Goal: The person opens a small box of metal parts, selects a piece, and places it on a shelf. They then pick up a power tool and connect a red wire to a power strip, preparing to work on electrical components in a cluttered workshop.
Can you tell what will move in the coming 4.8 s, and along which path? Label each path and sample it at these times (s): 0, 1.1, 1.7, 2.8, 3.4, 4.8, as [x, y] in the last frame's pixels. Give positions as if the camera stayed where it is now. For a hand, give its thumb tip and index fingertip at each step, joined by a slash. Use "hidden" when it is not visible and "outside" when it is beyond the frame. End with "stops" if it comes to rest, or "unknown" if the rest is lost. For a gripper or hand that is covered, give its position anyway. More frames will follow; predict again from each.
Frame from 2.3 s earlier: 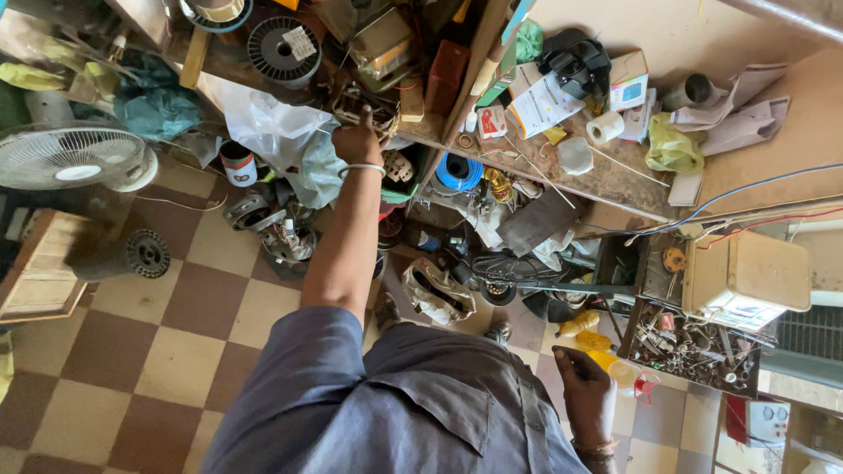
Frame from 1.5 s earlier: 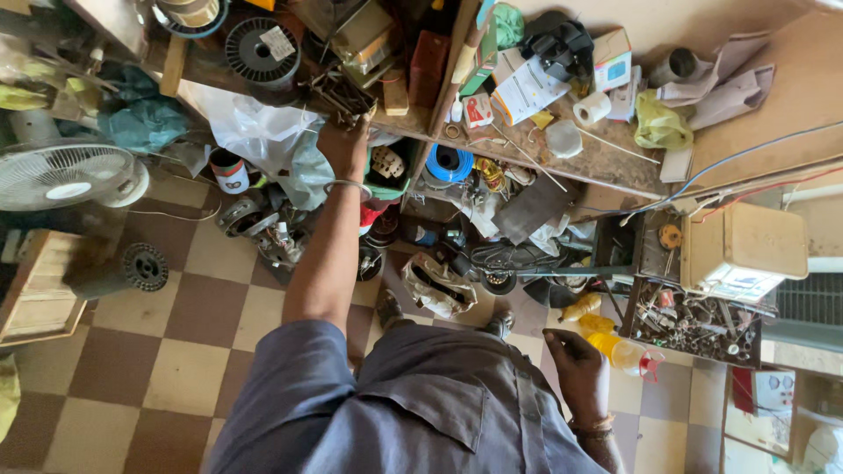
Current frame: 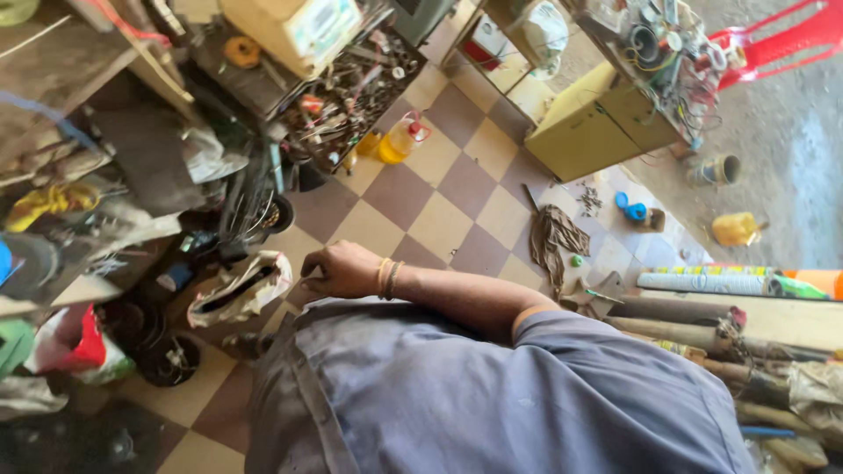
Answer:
small pale metal piece: [311, 276] [402, 254] [454, 247] [585, 241] [636, 175] hidden
left hand: [244, 354]/[201, 327] [308, 344]/[266, 303] [372, 317]/[347, 279] [539, 160]/[538, 141] [587, 104]/[586, 92] [604, 99]/[587, 86]
right hand: [308, 285]/[308, 274] [404, 253]/[396, 248] [459, 244]/[450, 245] [588, 237]/[586, 237] [638, 169]/[634, 170] [658, 95]/[664, 98]

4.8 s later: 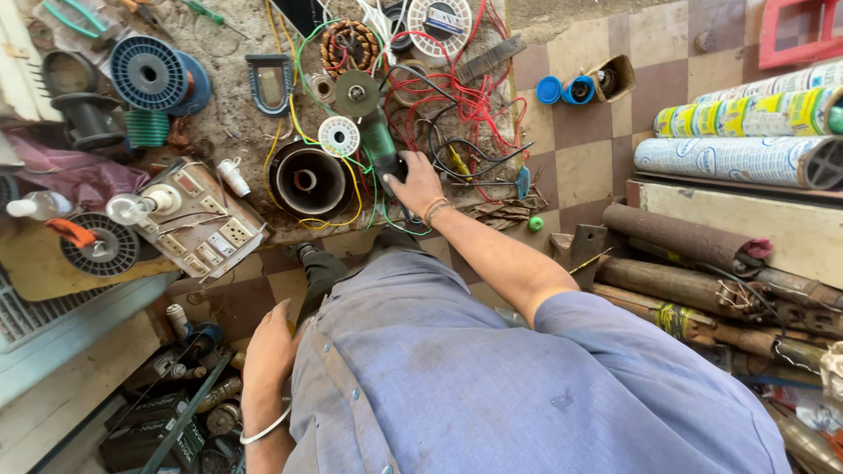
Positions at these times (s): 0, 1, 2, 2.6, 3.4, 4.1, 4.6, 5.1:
green angle grinder: [374, 128] [367, 126] [371, 129] [328, 223] [320, 252] [324, 249] [328, 248] [345, 236]
tangled red wire with plug: [458, 95] [458, 95] [458, 95] [458, 95] [446, 108] [446, 113] [442, 111] [515, 125]
left hand: [311, 321]/[286, 300] [318, 319]/[298, 298] [321, 319]/[296, 298] [367, 223]/[361, 215] [347, 247]/[342, 234] [354, 249]/[347, 230] [356, 248]/[355, 233] [375, 241]/[377, 232]
right hand: [380, 170]/[395, 145] [365, 173]/[387, 130] [363, 166]/[389, 150] [357, 268]/[358, 217] [391, 201]/[394, 185] [393, 203]/[404, 188] [448, 129]/[454, 130] [596, 135]/[583, 131]

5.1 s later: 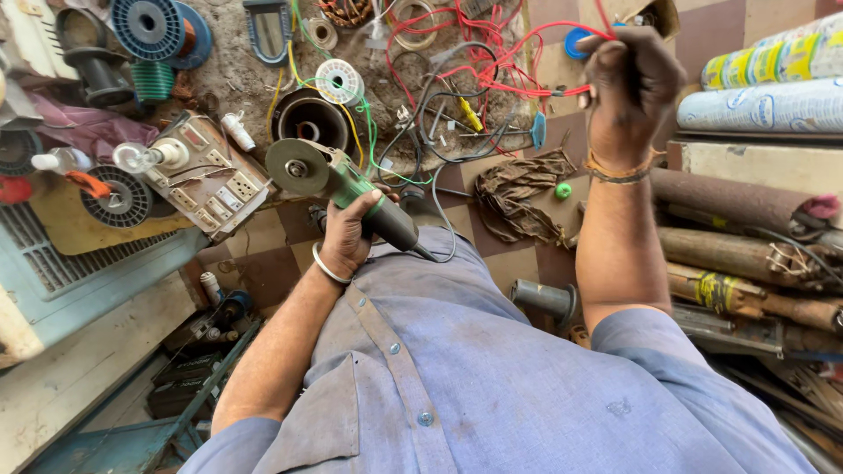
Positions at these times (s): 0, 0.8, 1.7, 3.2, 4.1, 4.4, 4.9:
green angle grinder: [346, 190] [353, 175] [336, 193] [400, 128] [414, 97] [420, 94] [413, 92]
tangled red wire with plug: [529, 66] [491, 52] [451, 59] [679, 188] [647, 229] [644, 240] [584, 237]
left hand: [377, 194]/[381, 186] [384, 181]/[391, 176] [369, 197]/[373, 188] [435, 131]/[421, 117] [452, 101]/[440, 97] [455, 101]/[446, 101] [451, 93]/[436, 99]
right hand: [609, 50]/[597, 50] [491, 97]/[498, 57] [395, 108]/[416, 85] outside/[806, 203] [737, 277]/[719, 268] [719, 297]/[704, 285] [666, 282]/[643, 268]

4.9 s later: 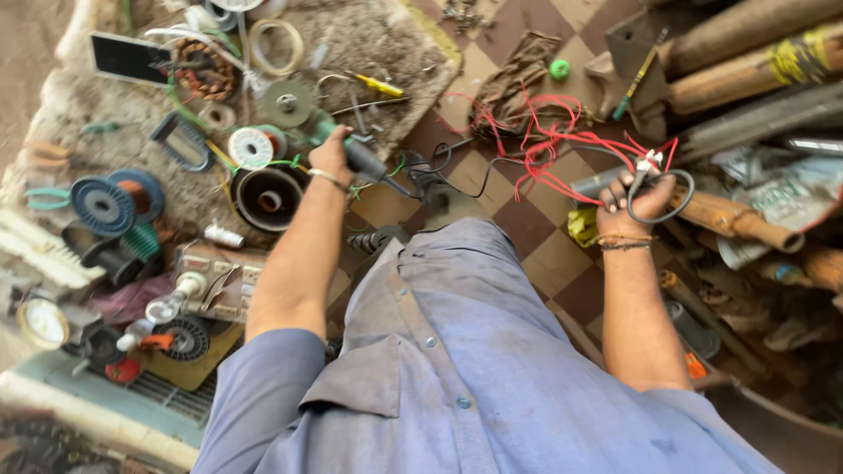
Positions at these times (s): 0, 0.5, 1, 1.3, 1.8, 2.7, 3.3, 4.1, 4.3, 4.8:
green angle grinder: [321, 129] [319, 136] [323, 136] [322, 137] [307, 112] stops
tangled red wire with plug: [569, 147] [522, 150] [511, 149] [518, 140] [517, 155] [373, 375] [310, 467] [291, 410] [281, 382] [285, 300]
small pale metal piece: hidden hidden hidden hidden [357, 229] [410, 417] hidden hidden hidden hidden
left hand: [352, 105]/[348, 117] [341, 107]/[311, 145] [343, 108]/[313, 140] [352, 120]/[313, 143] [371, 207]/[354, 209] [403, 413]/[401, 408] outside/[282, 471] [284, 371]/[298, 365] [248, 353]/[259, 348] [235, 279]/[247, 278]
right hand: [688, 140]/[651, 141] [603, 141]/[581, 150] [573, 140]/[557, 152] [555, 139]/[543, 152] [580, 131]/[570, 153] [408, 393]/[408, 387] [343, 446]/[324, 443] [315, 449]/[296, 446] [271, 389]/[263, 382] [232, 260]/[237, 251]

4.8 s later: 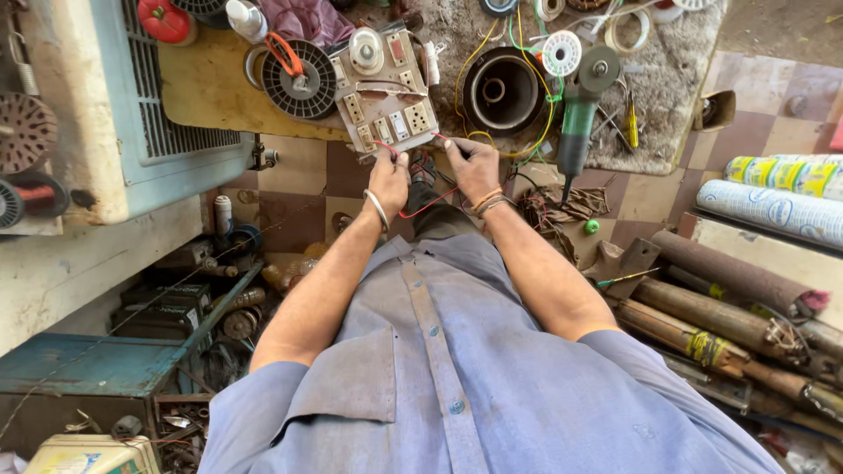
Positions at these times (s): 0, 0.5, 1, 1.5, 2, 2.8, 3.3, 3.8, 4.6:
tangled red wire with plug: [421, 198] [425, 154] [425, 156] [426, 163] [431, 162] [429, 154] [427, 148] [420, 153] [453, 200]
left hand: [410, 139]/[411, 148] [416, 123]/[421, 149] [420, 109]/[424, 136] [416, 95]/[419, 126] [420, 109]/[411, 109] [425, 105]/[413, 105] [425, 111]/[413, 124] [412, 130]/[402, 128] [316, 230]/[309, 230]
right hand: [440, 129]/[442, 126] [420, 116]/[423, 122] [422, 118]/[422, 119] [423, 121]/[423, 120] [422, 121]/[423, 124] [416, 119]/[422, 129] [411, 119]/[414, 124] [421, 125]/[428, 136] [488, 246]/[481, 253]

